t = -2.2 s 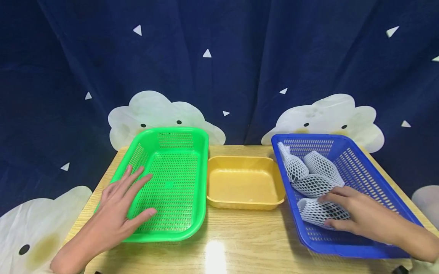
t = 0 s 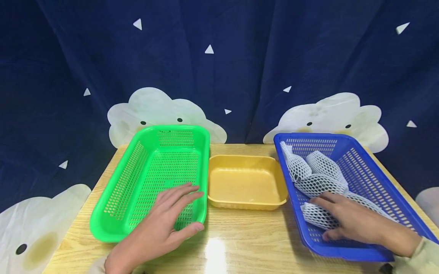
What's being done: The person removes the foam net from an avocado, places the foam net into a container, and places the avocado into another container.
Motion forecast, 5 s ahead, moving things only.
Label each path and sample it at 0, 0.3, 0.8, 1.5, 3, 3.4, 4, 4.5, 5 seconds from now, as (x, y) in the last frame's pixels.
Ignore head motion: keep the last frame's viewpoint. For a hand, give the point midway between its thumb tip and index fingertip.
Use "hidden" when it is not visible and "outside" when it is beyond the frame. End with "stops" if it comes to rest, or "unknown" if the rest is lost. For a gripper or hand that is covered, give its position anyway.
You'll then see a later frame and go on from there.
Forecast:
white foam net sleeve: (320, 216) (320, 216) (320, 216) (321, 215) (314, 208) (301, 214) (291, 229) (273, 244) (259, 254)
dark green avocado: (327, 218) (327, 218) (327, 218) (328, 216) (322, 210) (309, 216) (299, 231) (282, 245) (266, 254)
left hand: (205, 209) (208, 211) (214, 213) (216, 216) (217, 220) (219, 221) (223, 225) (228, 231) (230, 245)
right hand: (315, 221) (315, 221) (313, 220) (319, 218) (312, 208) (299, 213) (289, 227) (271, 237) (254, 246)

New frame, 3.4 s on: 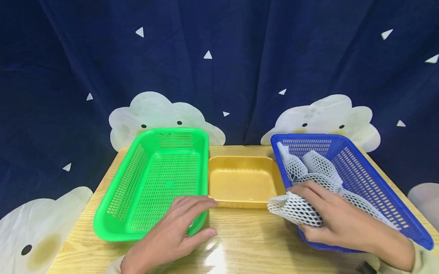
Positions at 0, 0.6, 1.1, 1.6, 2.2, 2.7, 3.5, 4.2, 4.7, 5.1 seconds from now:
white foam net sleeve: (297, 209) (287, 222) (271, 236) (258, 246) (251, 253) stops
dark green avocado: (305, 210) (295, 224) (279, 237) (265, 247) (258, 253) (254, 255) stops
left hand: (219, 218) (224, 222) (228, 227) (231, 240) (231, 254) (234, 260) (240, 264) (238, 261) stops
right hand: (296, 209) (286, 222) (270, 232) (254, 241) (248, 249) (243, 254) (243, 254) (243, 250) (249, 250) (256, 260)

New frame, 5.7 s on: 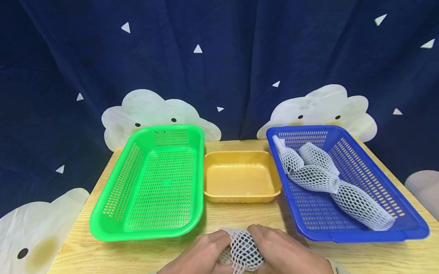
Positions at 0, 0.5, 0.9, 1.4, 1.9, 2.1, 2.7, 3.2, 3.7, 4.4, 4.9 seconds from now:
dark green avocado: (245, 251) (240, 256) (237, 257) (236, 258) (234, 258) (234, 258) (234, 259) stops
right hand: (246, 259) (244, 262) (244, 262) (242, 263) (239, 263) (239, 264) (236, 267) (239, 267) (243, 267) (253, 262) (250, 259)

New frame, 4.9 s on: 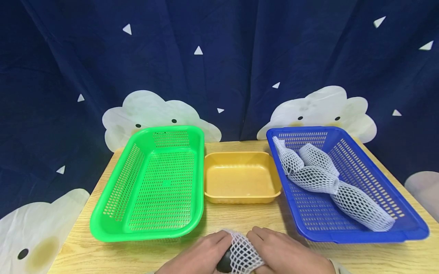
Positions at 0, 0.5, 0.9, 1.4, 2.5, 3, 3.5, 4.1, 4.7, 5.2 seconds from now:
dark green avocado: (230, 260) (230, 261) (229, 261) (222, 252) (202, 230) (188, 214) (178, 202) stops
left hand: (239, 262) (240, 263) (238, 262) (237, 251) (216, 228) (202, 210) (187, 200) (187, 199) (188, 198) (189, 204)
right hand: (250, 259) (240, 258) (244, 252) (245, 252) (244, 251) (245, 250) stops

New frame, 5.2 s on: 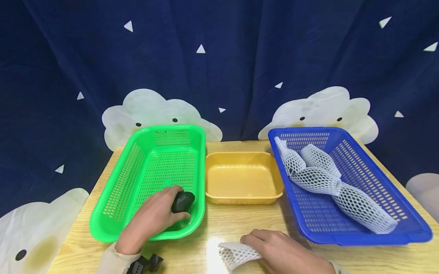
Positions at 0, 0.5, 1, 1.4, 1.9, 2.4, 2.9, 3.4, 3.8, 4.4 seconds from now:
white foam net sleeve: (239, 254) (239, 254) (239, 254) (239, 255) (240, 251) (241, 243) (245, 229) (252, 203) (248, 189) (241, 165)
dark green avocado: (182, 202) (183, 206) (182, 206) (180, 207) (179, 212) stops
left hand: (190, 204) (189, 208) (191, 206) (191, 204) (189, 198) (192, 199) (199, 203) (201, 207) stops
right hand: (248, 250) (248, 250) (248, 250) (246, 252) (247, 250) (247, 244) (252, 226) (263, 202) (259, 188) (252, 167)

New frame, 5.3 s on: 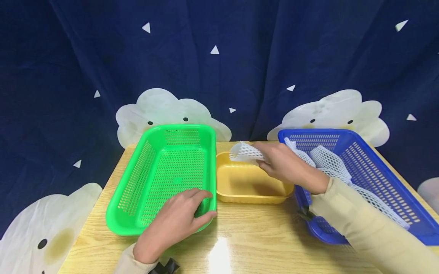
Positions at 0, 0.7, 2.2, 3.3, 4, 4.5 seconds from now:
white foam net sleeve: (248, 153) (243, 159) (238, 161) (234, 169) (233, 180) (231, 179)
right hand: (257, 157) (255, 162) (249, 160) (243, 171) (249, 184) (242, 185)

